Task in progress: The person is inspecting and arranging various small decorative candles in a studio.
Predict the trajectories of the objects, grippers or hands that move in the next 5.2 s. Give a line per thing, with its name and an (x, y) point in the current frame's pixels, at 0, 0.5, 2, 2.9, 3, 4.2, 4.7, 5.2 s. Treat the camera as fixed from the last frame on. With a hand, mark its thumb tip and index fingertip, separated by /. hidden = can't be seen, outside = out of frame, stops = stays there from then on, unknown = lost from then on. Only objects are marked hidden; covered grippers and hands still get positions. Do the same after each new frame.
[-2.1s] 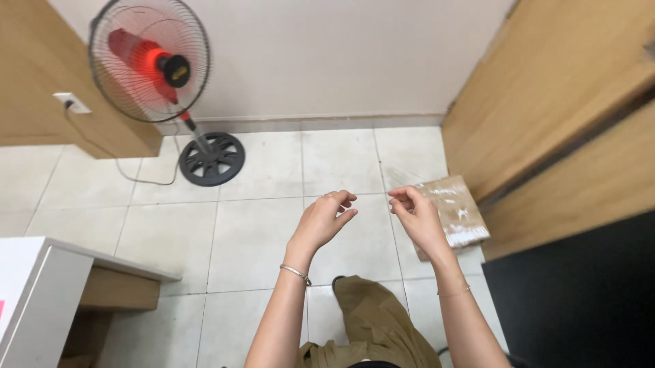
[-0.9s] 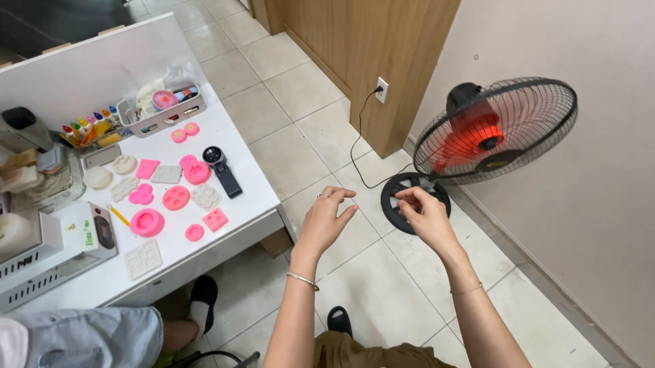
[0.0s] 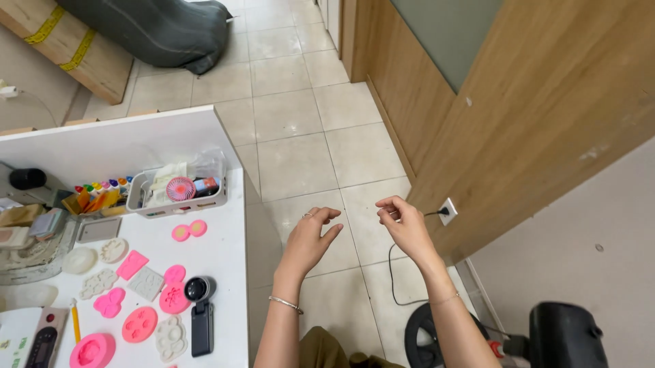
left hand: (340, 226)/(337, 217) (333, 117)/(331, 113) outside outside outside outside outside outside
right hand: (380, 211)/(378, 206) (365, 118)/(363, 117) outside outside outside outside outside outside

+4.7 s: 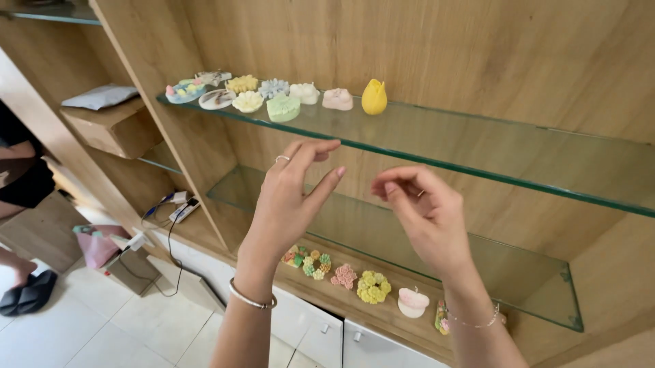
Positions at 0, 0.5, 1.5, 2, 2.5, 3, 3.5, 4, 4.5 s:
yellow tulip-shaped candle: (375, 98) (393, 104) (403, 119) (339, 269) outside outside hidden hidden hidden
left hand: (341, 173)/(335, 143) (396, 119)/(383, 90) (409, 134)/(396, 104) (342, 294)/(347, 253) outside outside unknown
right hand: (390, 187)/(382, 178) (418, 123)/(428, 97) (430, 130)/(423, 102) outside/(391, 353) outside outside unknown

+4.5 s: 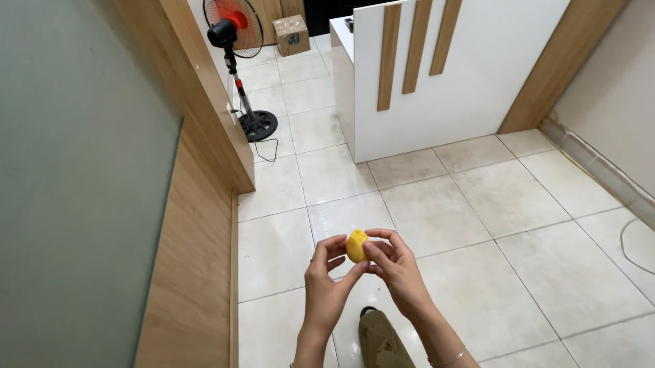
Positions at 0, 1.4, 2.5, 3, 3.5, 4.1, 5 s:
yellow tulip-shaped candle: (357, 245) (297, 26) outside outside outside outside outside
left hand: (366, 260)/(348, 239) (299, 28)/(292, 19) outside outside outside outside outside
right hand: (369, 244)/(365, 233) (295, 28)/(300, 27) outside outside outside outside outside

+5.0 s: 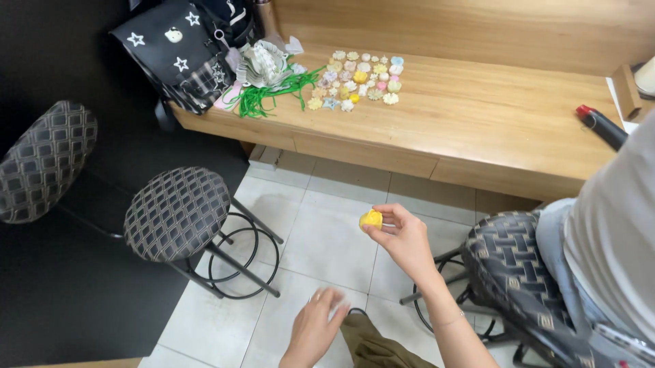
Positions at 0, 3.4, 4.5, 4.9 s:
yellow tulip-shaped candle: (372, 220) (328, 73) hidden hidden
left hand: (346, 303)/(336, 288) (258, 189)/(254, 190) (98, 138)/(102, 143) outside
right hand: (367, 227)/(374, 209) (332, 79)/(331, 74) (136, 118)/(133, 119) outside

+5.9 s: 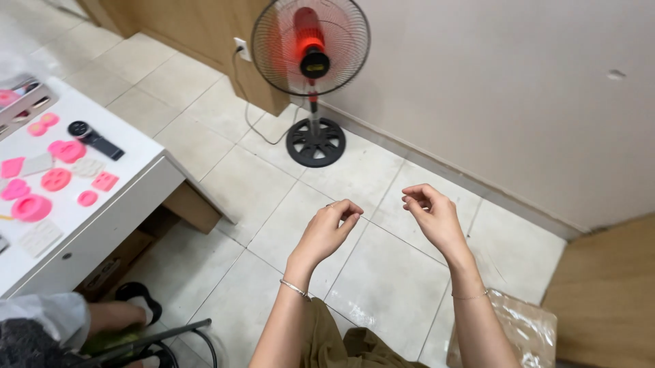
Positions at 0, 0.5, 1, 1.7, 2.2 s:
left hand: (357, 214)/(358, 213) (251, 125)/(253, 124) (183, 53)/(185, 54) (141, 3)/(143, 6) outside
right hand: (407, 199)/(404, 193) (295, 111)/(293, 110) (220, 42)/(219, 42) outside outside

